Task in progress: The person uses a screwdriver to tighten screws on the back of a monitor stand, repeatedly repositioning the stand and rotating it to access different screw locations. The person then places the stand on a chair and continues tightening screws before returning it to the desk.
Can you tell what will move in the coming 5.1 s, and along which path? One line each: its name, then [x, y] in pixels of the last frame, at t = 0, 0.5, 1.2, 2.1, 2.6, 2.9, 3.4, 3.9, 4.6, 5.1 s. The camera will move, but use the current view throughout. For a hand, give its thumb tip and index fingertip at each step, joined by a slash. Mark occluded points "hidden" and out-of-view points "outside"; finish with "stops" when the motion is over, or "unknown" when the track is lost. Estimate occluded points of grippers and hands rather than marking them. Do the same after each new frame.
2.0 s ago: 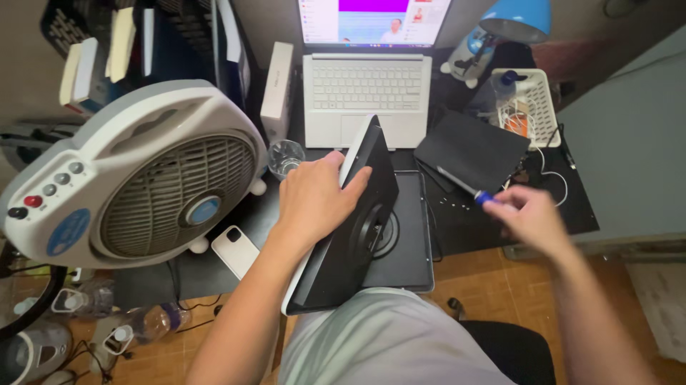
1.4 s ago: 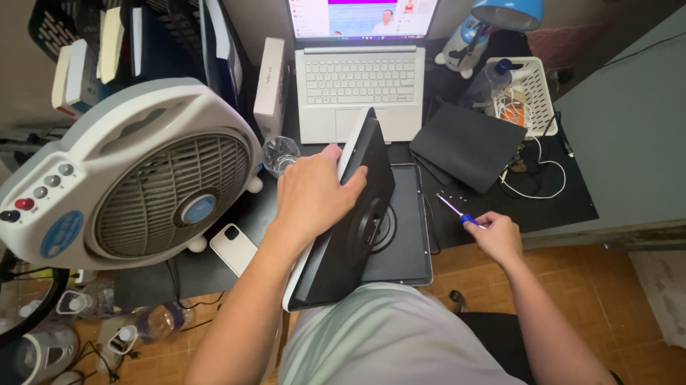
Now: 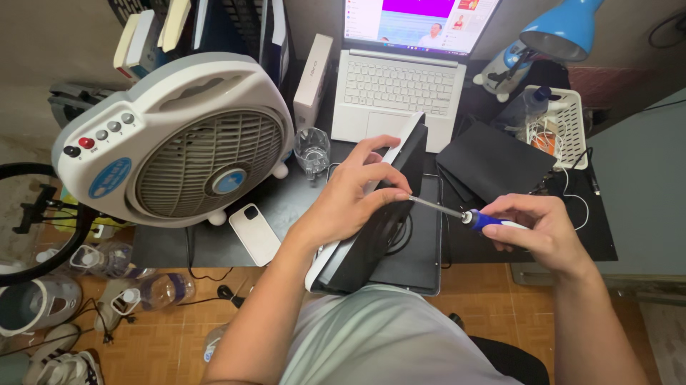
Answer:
black monitor panel with white frame: [377, 214] [380, 215] [381, 216] [371, 206] [367, 202] [369, 202] [375, 197] [377, 185] [380, 181] [381, 179]
blue-handled screwdriver: [472, 218] [479, 216] [486, 216] [441, 235] [411, 242] [410, 241] [416, 250] [433, 241] [439, 225] [441, 223]
left hand: [403, 197]/[404, 191] [405, 200]/[405, 194] [407, 202]/[404, 197] [349, 190]/[386, 141] [357, 184]/[375, 139] [362, 184]/[377, 138] [365, 182]/[372, 138] [371, 172]/[374, 131] [373, 167]/[377, 131] [377, 167]/[380, 130]
right hand: [489, 230]/[482, 219] [496, 231]/[492, 216] [502, 232]/[502, 210] [456, 252]/[456, 229] [427, 258]/[428, 234] [424, 257]/[425, 233] [432, 269]/[435, 243] [455, 261]/[459, 244] [482, 240]/[481, 219] [494, 237]/[482, 215]

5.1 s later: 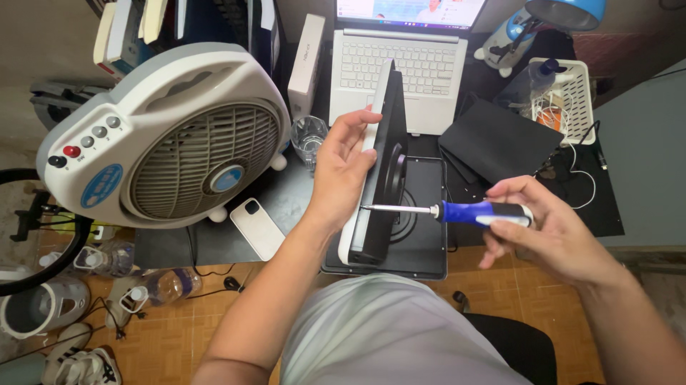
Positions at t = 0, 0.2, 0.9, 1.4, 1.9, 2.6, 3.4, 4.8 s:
left hand: [376, 157]/[377, 117] [381, 159]/[382, 118] [385, 173]/[395, 125] [386, 172]/[399, 129] [385, 171]/[395, 127] [390, 174]/[399, 130] [388, 169]/[373, 108] [386, 169]/[367, 98]
right hand: [500, 224]/[487, 201] [514, 190]/[488, 207] [506, 189]/[490, 211] [500, 202]/[497, 222] [490, 204]/[486, 220] [485, 230]/[488, 205] [481, 210]/[490, 226] [468, 238]/[471, 214]

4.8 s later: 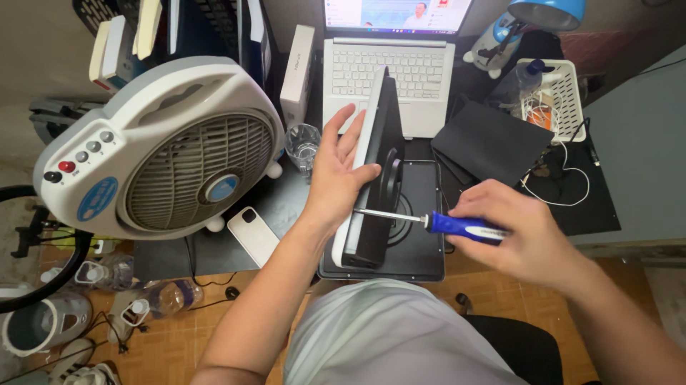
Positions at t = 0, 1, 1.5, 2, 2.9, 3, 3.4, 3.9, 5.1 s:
black monitor panel with white frame: [375, 176] [375, 176] [381, 178] [387, 174] [416, 177] [410, 181] [394, 191] [377, 180] [362, 188]
blue-handled screwdriver: [432, 222] [432, 227] [486, 171] [405, 232] [450, 146] [441, 136] [402, 141] [406, 136] [477, 184]
left hand: [376, 175]/[355, 107] [379, 175]/[367, 114] [390, 174]/[381, 102] [407, 111]/[414, 71] [400, 123]/[412, 93] [401, 166]/[413, 115] [412, 213]/[388, 136] [394, 184]/[382, 120] [368, 174]/[354, 127]
right hand: [458, 240]/[460, 216] [443, 232]/[448, 242] [463, 191]/[469, 184] [367, 254]/[395, 223] [430, 150]/[452, 155] [424, 146]/[445, 154] [393, 158]/[416, 164] [392, 153]/[394, 159] [471, 189]/[478, 194]

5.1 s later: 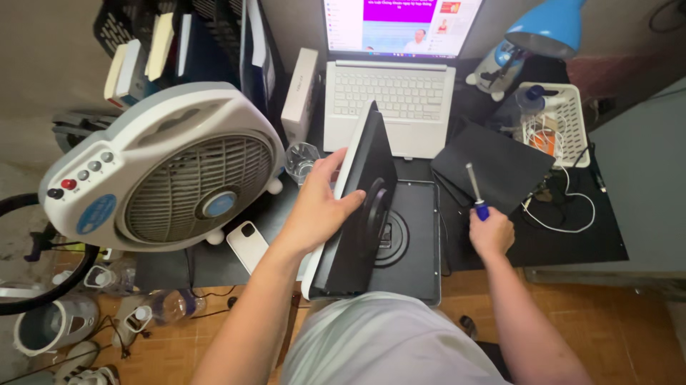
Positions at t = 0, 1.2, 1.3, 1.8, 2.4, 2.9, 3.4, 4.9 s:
black monitor panel with white frame: [356, 209] [351, 220] stops
blue-handled screwdriver: [479, 203] [394, 163] [391, 165] [398, 182] [435, 192] [438, 195] [439, 197] [441, 176]
left hand: [361, 195]/[350, 149] [367, 191]/[366, 176] [368, 193]/[364, 179] [371, 196]/[360, 187] [366, 196]/[356, 187] [368, 198]/[359, 189] [368, 202]/[358, 193] [358, 207]/[345, 169]
right hand: [473, 209]/[481, 214] [379, 179]/[374, 185] [380, 179]/[371, 186] [402, 179]/[390, 195] [438, 210]/[439, 187] [441, 213]/[441, 186] [441, 214]/[441, 188] [439, 191]/[450, 167]

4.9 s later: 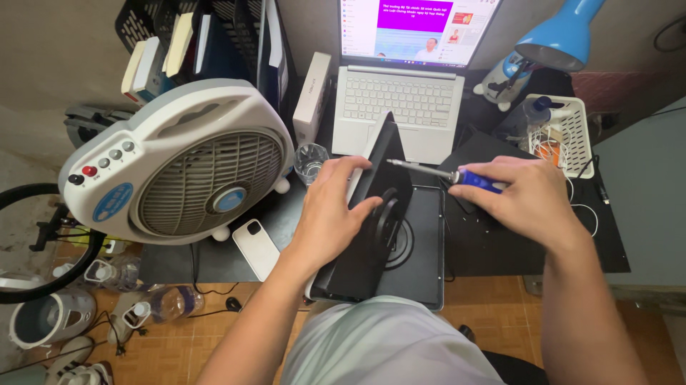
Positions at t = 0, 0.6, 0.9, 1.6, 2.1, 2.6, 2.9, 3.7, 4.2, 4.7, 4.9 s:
blue-handled screwdriver: [457, 178] [444, 166] [446, 167] [448, 168] [445, 167] [448, 167] [446, 171] [450, 168] stops
right hand: [455, 191]/[466, 169] [439, 183]/[454, 161] [440, 187]/[455, 163] [508, 172]/[492, 153] [528, 146]/[497, 175] [523, 151]/[502, 166] [503, 166]/[494, 162] [505, 172]/[501, 154] [490, 180]/[498, 161] [491, 181]/[496, 159] [516, 148]/[492, 166]

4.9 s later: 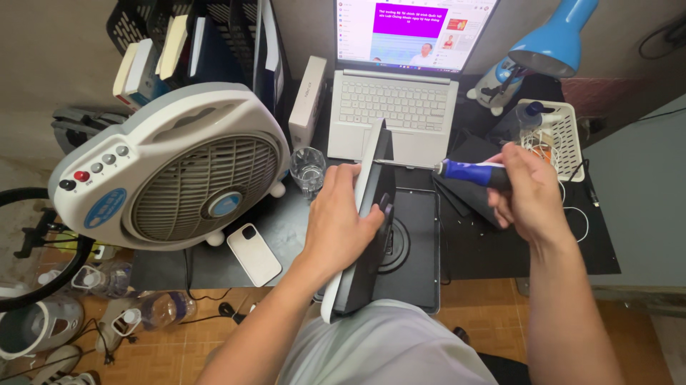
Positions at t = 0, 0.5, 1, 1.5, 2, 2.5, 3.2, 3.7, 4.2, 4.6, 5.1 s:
blue-handled screwdriver: [445, 169] [445, 168] [446, 166] [447, 172] [446, 172] [439, 182] [439, 176] [439, 174] [439, 175] [436, 172] [433, 171]
right hand: [509, 151]/[487, 168] [490, 167]/[489, 172] [472, 184]/[478, 160] [465, 187]/[476, 170] [466, 189]/[475, 165] [457, 206]/[460, 182] [452, 191]/[463, 171] [453, 184]/[463, 166] [455, 192]/[458, 174] [447, 189]/[452, 170] [444, 185]/[448, 166]

